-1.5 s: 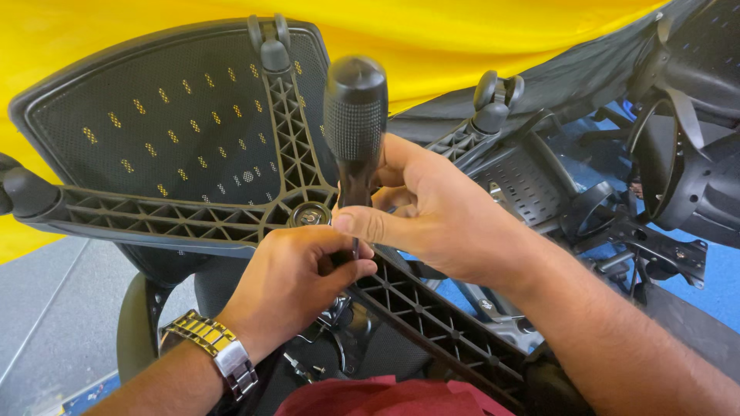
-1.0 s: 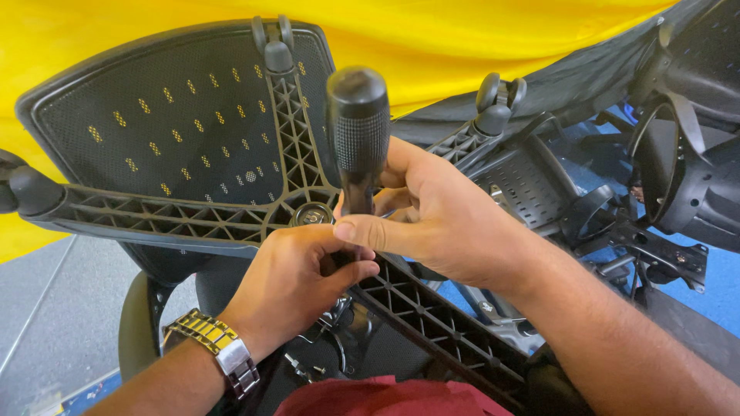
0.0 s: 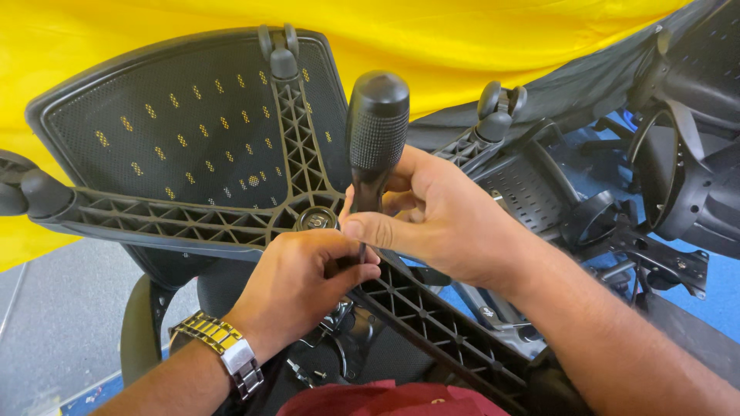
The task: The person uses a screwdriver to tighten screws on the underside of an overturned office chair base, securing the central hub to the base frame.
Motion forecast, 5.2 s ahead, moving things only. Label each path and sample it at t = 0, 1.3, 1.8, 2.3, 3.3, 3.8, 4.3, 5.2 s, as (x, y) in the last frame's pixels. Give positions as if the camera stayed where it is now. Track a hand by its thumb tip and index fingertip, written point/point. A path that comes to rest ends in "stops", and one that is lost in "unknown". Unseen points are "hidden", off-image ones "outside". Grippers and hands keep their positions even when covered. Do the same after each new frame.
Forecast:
black-handled screwdriver: (372, 168) (402, 134) (485, 130) (440, 157) (401, 194) (405, 196) (396, 191) (380, 193)
left hand: (370, 273)/(365, 265) (373, 276)/(369, 255) (388, 282)/(387, 270) (417, 286)/(405, 268) (424, 292)/(410, 276) (422, 290)/(395, 275) (414, 289)/(396, 272) (410, 284)/(403, 256)
right hand: (354, 225)/(350, 196) (377, 191)/(363, 180) (459, 163)/(437, 156) (417, 209)/(398, 196) (382, 246)/(374, 203) (380, 245)/(377, 223) (376, 247)/(373, 222) (381, 241)/(368, 228)

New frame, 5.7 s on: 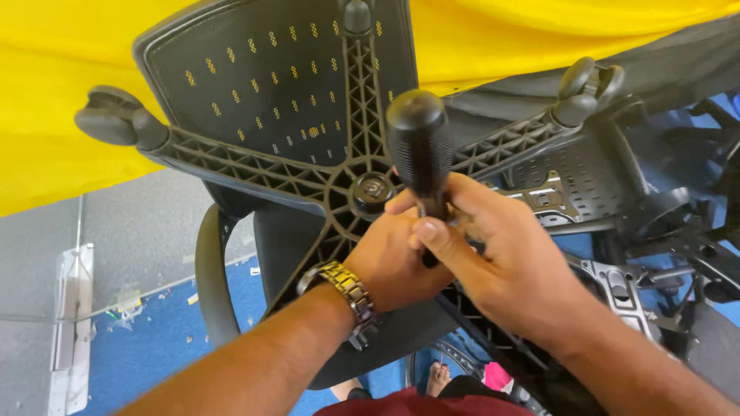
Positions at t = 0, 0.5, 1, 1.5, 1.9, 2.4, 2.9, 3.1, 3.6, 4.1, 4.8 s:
black-handled screwdriver: (427, 179) (424, 163) (422, 170) (447, 162) (446, 158) (439, 172) (442, 174) (449, 175) (460, 161) (482, 144) (494, 135)
black five-star chair base with casters: (371, 191) (377, 185) (386, 189) (388, 194) (384, 187) (388, 186) (385, 185) (389, 187) stops
left hand: (455, 264)/(458, 241) (454, 266)/(440, 256) (456, 266)/(469, 240) (462, 265)/(457, 238) (454, 258)/(445, 241) (460, 245)/(449, 242) (461, 242)/(458, 241) (460, 252)/(454, 242) (460, 254)/(462, 227) (470, 246)/(456, 240) (468, 247)/(455, 239)
right hand: (423, 226)/(404, 203) (416, 214)/(405, 184) (423, 217)/(420, 199) (446, 205)/(443, 188) (446, 204)/(438, 175) (439, 214)/(439, 191) (445, 221)/(441, 193) (445, 217)/(445, 195) (455, 212)/(447, 179) (475, 185)/(478, 163) (487, 171)/(471, 152)

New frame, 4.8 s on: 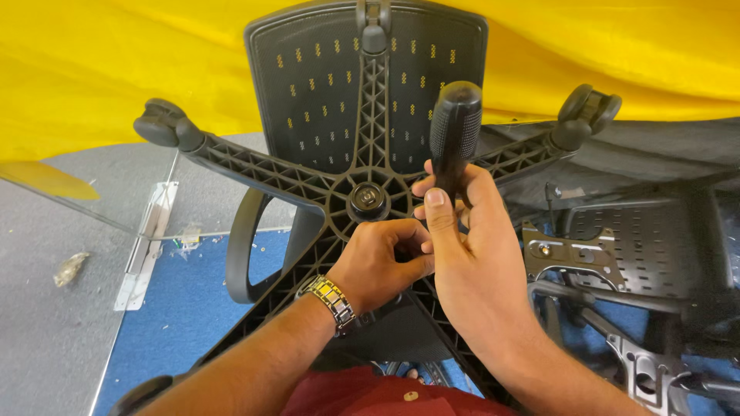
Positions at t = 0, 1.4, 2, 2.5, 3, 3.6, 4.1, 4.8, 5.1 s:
black-handled screwdriver: (449, 159) (445, 175) (433, 178) (450, 174) (440, 178) (437, 180) (452, 183) (425, 209) (413, 204)
left hand: (433, 264)/(425, 254) (435, 270)/(422, 261) (441, 270)/(428, 260) (441, 272)/(425, 266) (435, 271)/(432, 258) (436, 273)/(431, 265) (433, 265)/(429, 259) (438, 263)/(427, 226) (425, 257)/(418, 236)
right hand: (432, 194)/(429, 173) (438, 221)/(420, 182) (424, 219)/(414, 194) (427, 217)/(422, 182) (422, 223)/(417, 186) (422, 221)/(413, 206) (429, 228)/(417, 194) (409, 251)/(413, 217) (419, 243)/(407, 202)

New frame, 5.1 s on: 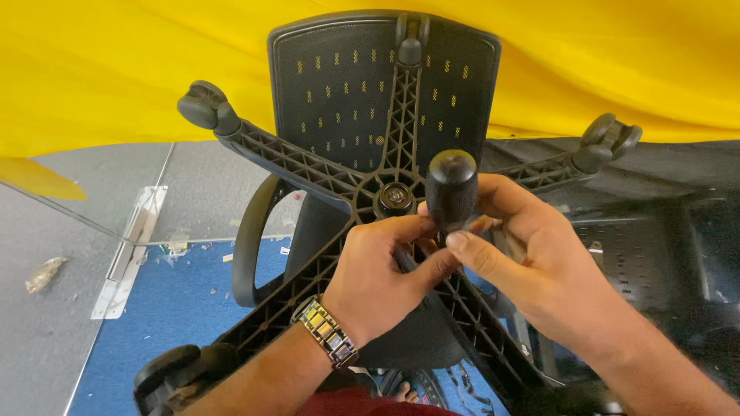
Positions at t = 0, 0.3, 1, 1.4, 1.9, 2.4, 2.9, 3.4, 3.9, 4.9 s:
black-handled screwdriver: (450, 208) (435, 208) (440, 208) (451, 198) (455, 202) (431, 211) (448, 223) (426, 216) (420, 189) (475, 193)
black five-star chair base with casters: (394, 198) (395, 196) (399, 203) (389, 202) (385, 195) (394, 198) (392, 194) (388, 197) (374, 202) (373, 197)
left hand: (453, 261)/(443, 242) (451, 250)/(450, 220) (453, 255)/(441, 234) (451, 250)/(446, 225) (455, 257)/(444, 235) (449, 259)/(443, 233) (453, 264)/(444, 234) (434, 260)/(431, 246) (425, 247)/(425, 235) (447, 263)/(451, 253)
right hand: (457, 244)/(441, 207) (438, 239)/(430, 200) (440, 247)/(434, 211) (452, 238)/(441, 204) (452, 243)/(429, 209) (442, 243)/(418, 217) (435, 255)/(433, 220) (420, 252)/(411, 226) (404, 227)/(412, 201) (443, 237)/(447, 194)

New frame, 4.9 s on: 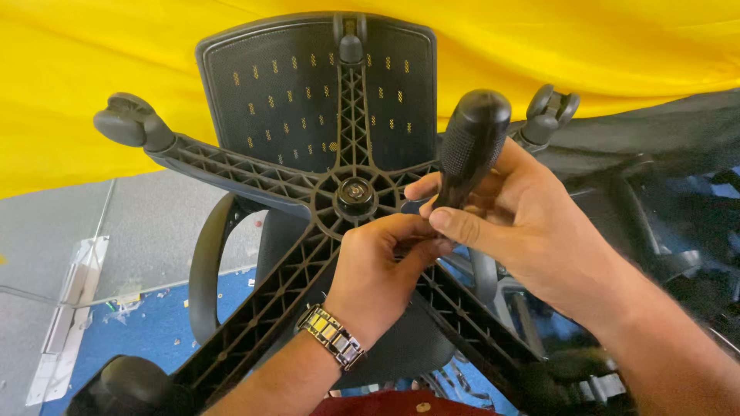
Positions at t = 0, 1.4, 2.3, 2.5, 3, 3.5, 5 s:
black-handled screwdriver: (464, 168) (480, 146) (443, 148) (436, 151) (443, 154) (439, 161) (456, 152)
left hand: (441, 247)/(442, 237) (442, 228)/(440, 221) (435, 233)/(434, 228) (435, 241)/(431, 234) (436, 241)/(439, 226) (427, 242)/(424, 234) (437, 241)/(441, 229)
right hand: (440, 217)/(434, 174) (443, 184)/(433, 165) (428, 204)/(408, 172) (424, 202)/(414, 173) (419, 203)/(418, 181) (415, 209)/(416, 185) (437, 201)/(423, 181)

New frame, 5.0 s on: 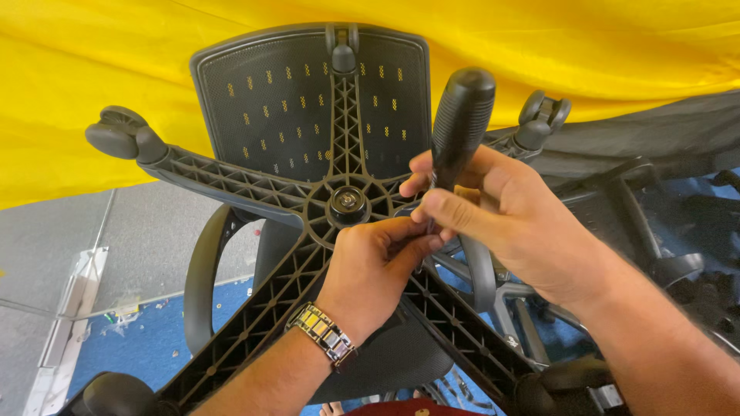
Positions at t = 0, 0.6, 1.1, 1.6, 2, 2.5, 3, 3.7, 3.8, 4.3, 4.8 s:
black-handled screwdriver: (453, 150) (464, 153) (463, 157) (444, 159) (446, 156) (440, 154) (433, 146) (441, 148) (442, 146) (456, 149) (480, 146)
left hand: (434, 241)/(439, 229) (439, 249)/(441, 233) (436, 249)/(428, 237) (433, 243)/(434, 234) (433, 248)/(432, 239) (436, 236)/(439, 230) (439, 241)/(441, 228) (435, 236)/(438, 235) (436, 236)/(439, 233) (445, 237)/(446, 227) (448, 247)/(447, 234)
right hand: (433, 201)/(420, 180) (434, 205)/(422, 186) (433, 204)/(424, 186) (423, 209)/(415, 185) (417, 212)/(414, 183) (440, 205)/(421, 172) (430, 200)/(413, 174) (441, 202)/(420, 175) (437, 198)/(418, 179) (434, 206)/(429, 185) (440, 206)/(437, 184)

